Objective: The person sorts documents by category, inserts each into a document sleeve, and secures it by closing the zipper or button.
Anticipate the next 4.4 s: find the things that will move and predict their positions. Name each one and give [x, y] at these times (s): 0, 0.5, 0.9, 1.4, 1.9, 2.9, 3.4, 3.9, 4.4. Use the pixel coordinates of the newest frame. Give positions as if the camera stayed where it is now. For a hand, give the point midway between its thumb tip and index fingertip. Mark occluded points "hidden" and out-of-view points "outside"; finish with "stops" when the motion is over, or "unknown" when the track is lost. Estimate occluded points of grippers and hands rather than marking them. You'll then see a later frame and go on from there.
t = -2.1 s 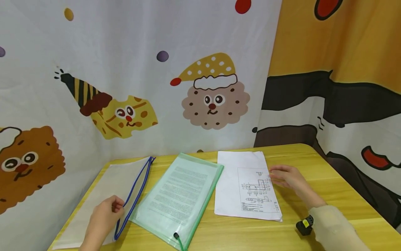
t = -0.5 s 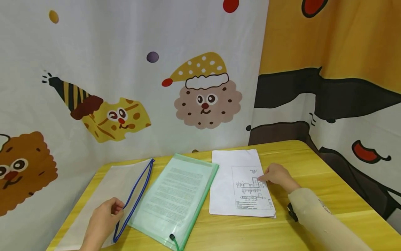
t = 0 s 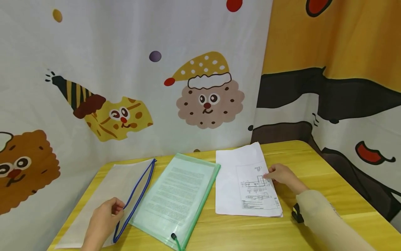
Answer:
white printed diagram sheets: [245, 178] [245, 177] [250, 170] [257, 165] [256, 165] [228, 177] [213, 183] [199, 190] [193, 195]
right hand: [269, 178] [270, 173] [276, 167] [285, 161] [286, 161] [255, 169] [239, 174] [225, 179] [219, 182]

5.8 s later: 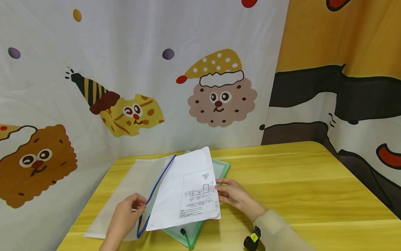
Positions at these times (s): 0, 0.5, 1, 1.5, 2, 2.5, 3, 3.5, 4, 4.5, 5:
white printed diagram sheets: [185, 190] [181, 190] [178, 191] [176, 192] [175, 192] [173, 192] [169, 193] [167, 194] [166, 193] [163, 194] [160, 195]
left hand: [146, 206] [148, 207] [151, 207] [152, 207] [153, 207] stops
right hand: [215, 186] [213, 186] [210, 186] [207, 186] [205, 187] [204, 188] [200, 189] [197, 189] [194, 189] [191, 190] [187, 191]

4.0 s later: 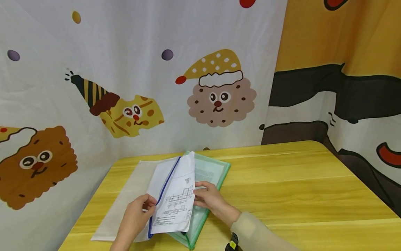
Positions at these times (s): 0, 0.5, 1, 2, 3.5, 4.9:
white printed diagram sheets: [165, 194] [163, 194] [160, 195] [155, 195] hidden [143, 193]
right hand: [194, 189] [191, 190] [187, 191] [179, 193] unknown

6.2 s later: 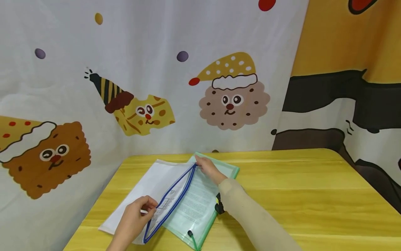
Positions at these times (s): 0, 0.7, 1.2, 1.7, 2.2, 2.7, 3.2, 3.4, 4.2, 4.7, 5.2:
right hand: [197, 158] [196, 161] [195, 165] [195, 165] [195, 166] [195, 166] [195, 168] stops

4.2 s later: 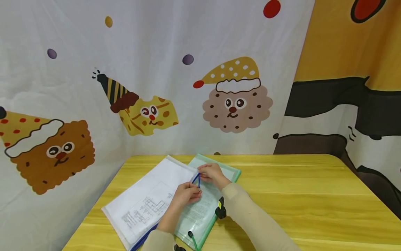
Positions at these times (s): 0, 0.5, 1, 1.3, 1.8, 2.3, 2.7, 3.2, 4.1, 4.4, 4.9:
left hand: [200, 189] [192, 194] [191, 194] [187, 195] [183, 198] [181, 201] [179, 204] [177, 208] [171, 213] [168, 216] [163, 220]

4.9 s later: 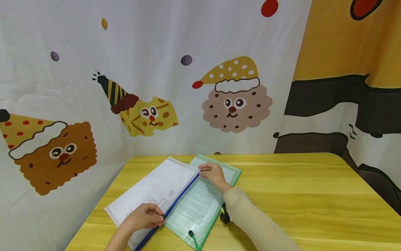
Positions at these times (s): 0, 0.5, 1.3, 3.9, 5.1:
left hand: [163, 220] [157, 224] [147, 235] unknown

